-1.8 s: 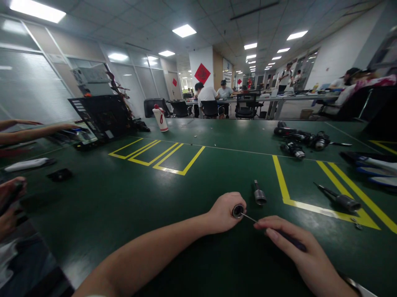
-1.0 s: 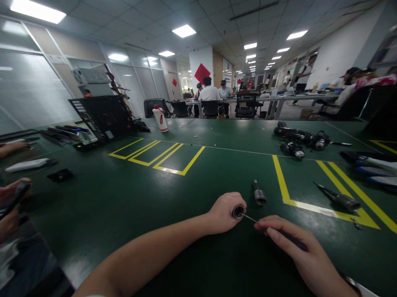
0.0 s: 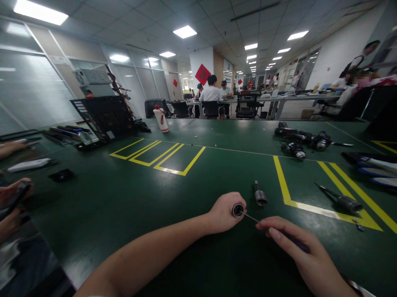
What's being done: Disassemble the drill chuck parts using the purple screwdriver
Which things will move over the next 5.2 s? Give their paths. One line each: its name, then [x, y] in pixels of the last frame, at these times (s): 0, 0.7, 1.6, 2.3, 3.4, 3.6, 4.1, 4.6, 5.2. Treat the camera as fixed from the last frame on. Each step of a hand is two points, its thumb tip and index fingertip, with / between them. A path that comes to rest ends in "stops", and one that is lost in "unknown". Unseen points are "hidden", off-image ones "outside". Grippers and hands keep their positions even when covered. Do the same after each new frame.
metal drill chuck: [238, 210] [239, 215] [239, 214] [238, 215] [238, 212] [237, 212] [237, 211] [237, 209] [241, 218]
purple screwdriver: [274, 231] [275, 236] [274, 235] [273, 234] [273, 230] [273, 229] [272, 232] [273, 234] [277, 245]
left hand: [247, 214]/[243, 214] [246, 217]/[245, 217] [246, 216]/[244, 216] [246, 216]/[244, 217] [250, 216]/[243, 216] [249, 216]/[243, 214] [250, 215]/[243, 214] [251, 215]/[242, 213] [252, 227]/[247, 220]
right hand: [269, 231]/[259, 226] [267, 235]/[257, 229] [267, 233]/[257, 228] [266, 234]/[257, 229] [268, 229]/[258, 224] [269, 229]/[258, 222] [265, 234]/[256, 228] [267, 234]/[257, 230] [270, 247]/[261, 240]

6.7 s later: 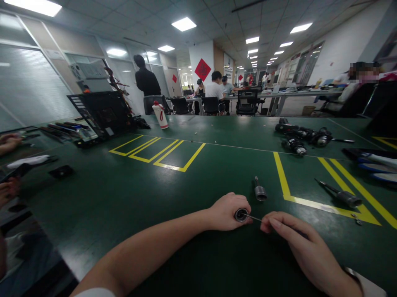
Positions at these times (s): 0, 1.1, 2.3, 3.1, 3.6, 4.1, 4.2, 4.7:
left hand: [252, 225]/[247, 218] [254, 225]/[247, 217] [252, 219]/[249, 210] [253, 217]/[246, 210] [252, 218]/[246, 211] [249, 218]/[246, 213] stops
right hand: [270, 219]/[263, 228] [271, 214]/[262, 221] [273, 218]/[263, 219] [268, 221]/[258, 218] [270, 215]/[259, 216] [268, 216]/[259, 218] [270, 214]/[260, 218] [269, 218]/[260, 222]

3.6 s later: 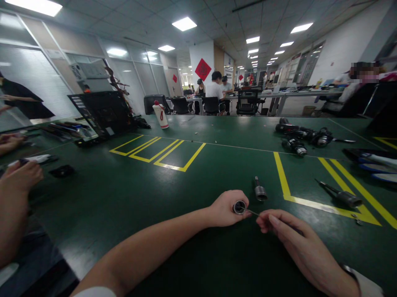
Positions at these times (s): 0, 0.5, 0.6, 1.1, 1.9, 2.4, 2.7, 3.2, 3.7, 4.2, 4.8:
purple screwdriver: [273, 222] [273, 223] [273, 222] [275, 224] [274, 222] [276, 222] [276, 222] [273, 225] [273, 225] [276, 230] [274, 235]
right hand: [270, 215]/[259, 217] [268, 216]/[259, 218] [270, 214]/[260, 218] [270, 218]/[260, 222] [271, 215]/[263, 221] [270, 218]/[260, 216] [272, 215]/[263, 219] [267, 219]/[258, 222] [265, 222]/[256, 221] [270, 224]/[263, 232] [266, 232]/[258, 234]

